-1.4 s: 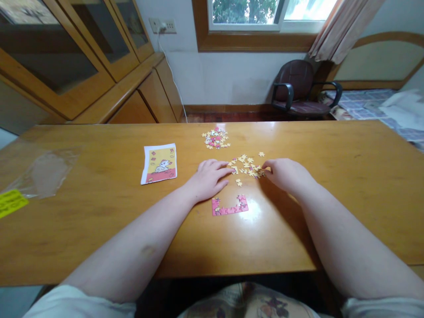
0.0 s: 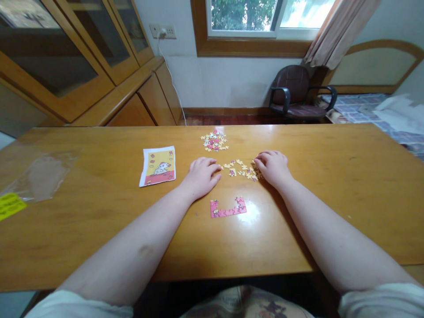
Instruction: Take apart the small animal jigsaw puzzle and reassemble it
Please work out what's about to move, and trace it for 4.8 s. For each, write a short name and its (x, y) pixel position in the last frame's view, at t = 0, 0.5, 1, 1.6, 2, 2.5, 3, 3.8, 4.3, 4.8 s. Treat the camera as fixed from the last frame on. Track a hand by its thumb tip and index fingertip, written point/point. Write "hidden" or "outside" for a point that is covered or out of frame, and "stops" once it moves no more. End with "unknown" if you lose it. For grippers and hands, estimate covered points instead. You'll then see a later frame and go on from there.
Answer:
yellow puzzle piece: hidden (256, 162) (255, 164) (233, 180) stops
left hand: (220, 175)/(221, 171) (224, 182)/(226, 169) (224, 182)/(225, 167) (228, 187)/(231, 172) (228, 187)/(232, 172) (228, 188)/(232, 172) (228, 188)/(232, 172) (223, 179)/(224, 167) (221, 178)/(221, 164) (224, 182)/(226, 170)
right hand: (256, 160)/(255, 162) (262, 160)/(256, 160) (256, 163)/(257, 164) (234, 181)/(234, 180) (236, 178)/(238, 175) (236, 180)/(238, 180) (239, 176)/(237, 178) (247, 167)/(247, 172) (256, 158)/(255, 171) (256, 161)/(255, 167)

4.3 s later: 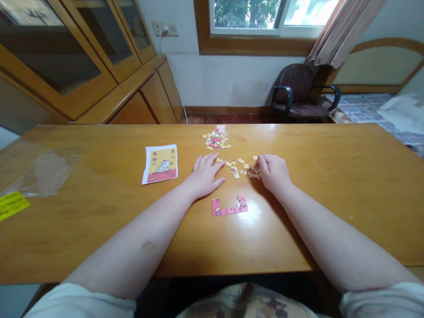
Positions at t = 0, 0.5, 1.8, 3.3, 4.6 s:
yellow puzzle piece: hidden hidden (262, 174) (261, 176) (229, 185)
left hand: (222, 176)/(223, 162) (226, 180)/(228, 168) (204, 167)/(214, 165) (206, 166)/(213, 166) (226, 183)/(227, 183)
right hand: (258, 157)/(257, 170) (258, 160)/(256, 166) (266, 164)/(265, 167) (268, 181)/(262, 180) (239, 195)/(233, 194)

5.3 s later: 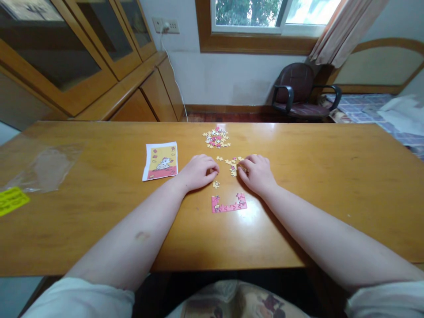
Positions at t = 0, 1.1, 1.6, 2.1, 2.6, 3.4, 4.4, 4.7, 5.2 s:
yellow puzzle piece: hidden (243, 170) (243, 170) (240, 173) (234, 180) stops
left hand: (216, 173)/(217, 175) (215, 185)/(219, 182) (225, 184)/(230, 177) unknown
right hand: (240, 167)/(240, 167) (258, 153)/(255, 156) (246, 170)/(246, 169) (243, 176)/(242, 175) (237, 182)/(235, 181) (240, 182)/(239, 184) (261, 155)/(259, 165) (259, 157)/(257, 161) (264, 159)/(261, 162)

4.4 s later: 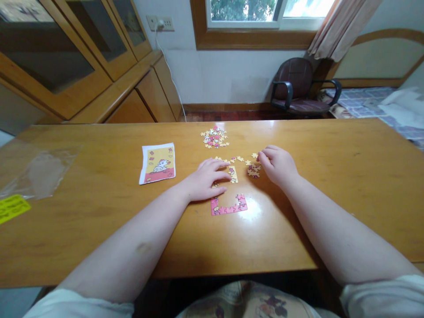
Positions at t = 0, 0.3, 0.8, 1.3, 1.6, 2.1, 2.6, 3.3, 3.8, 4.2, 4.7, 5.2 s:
yellow and red puzzle piece: (233, 160) (233, 160) (233, 160) (233, 160) (233, 160) (233, 160) (241, 164) (240, 165) (242, 166) (243, 166) (228, 175) (226, 172)
left hand: (225, 189)/(231, 182) (224, 183)/(229, 176) (217, 170)/(219, 168) (211, 166)/(214, 166) (204, 164)/(210, 164) (206, 164)/(211, 165) (207, 164)/(211, 165) (207, 164)/(211, 165) (206, 164)/(210, 165) (207, 164)/(211, 165) (228, 179)/(227, 178) (223, 173)/(221, 176)
right hand: (260, 154)/(259, 165) (259, 157)/(257, 161) (263, 158)/(260, 161) (256, 166)/(254, 168) (256, 165)/(254, 168) (254, 163)/(253, 164) (242, 169)/(240, 164) (240, 171)/(239, 167) (244, 169)/(242, 170) (242, 170)/(242, 170) (230, 177)/(232, 177) (229, 174)/(229, 174)

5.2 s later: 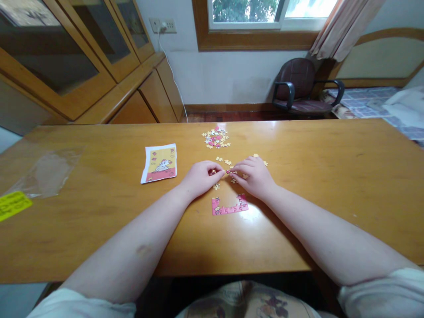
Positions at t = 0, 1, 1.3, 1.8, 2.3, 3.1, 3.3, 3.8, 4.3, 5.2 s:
yellow and red puzzle piece: (227, 172) (216, 175) stops
left hand: (224, 173)/(223, 176) (213, 170)/(213, 172) (213, 170)/(213, 172) (213, 170)/(213, 172) (213, 170)/(212, 172) (213, 176)/(212, 171) (212, 175)/(211, 171) (213, 176)/(211, 171) (213, 170)/(209, 170) (211, 167)/(209, 170)
right hand: (230, 174)/(230, 174) (221, 174)/(220, 176) (222, 173)/(221, 175) (218, 178)/(218, 180) (217, 178)/(220, 180) (261, 154)/(261, 159) (264, 151)/(264, 157) (271, 152)/(270, 155) (274, 156)/(269, 156) (266, 158)/(262, 155)

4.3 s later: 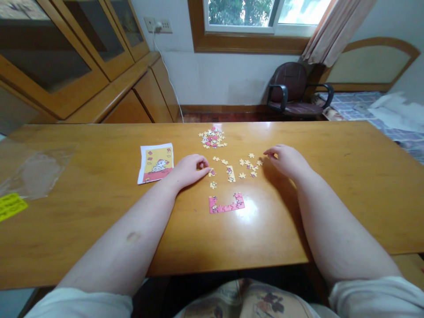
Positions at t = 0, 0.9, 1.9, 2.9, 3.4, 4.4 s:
yellow puzzle piece: (260, 163) (260, 163) (256, 161) (235, 186) (235, 188) (239, 189)
left hand: (210, 170)/(206, 170) (208, 166)/(206, 169) (223, 183)/(219, 186) (236, 214)/(236, 202) (235, 211)/(235, 203) (223, 189)/(230, 184)
right hand: (269, 156)/(264, 155) (262, 157)/(257, 155) (257, 158)/(255, 157) (238, 188)/(237, 189) (238, 188)/(236, 190) (261, 161)/(259, 163)

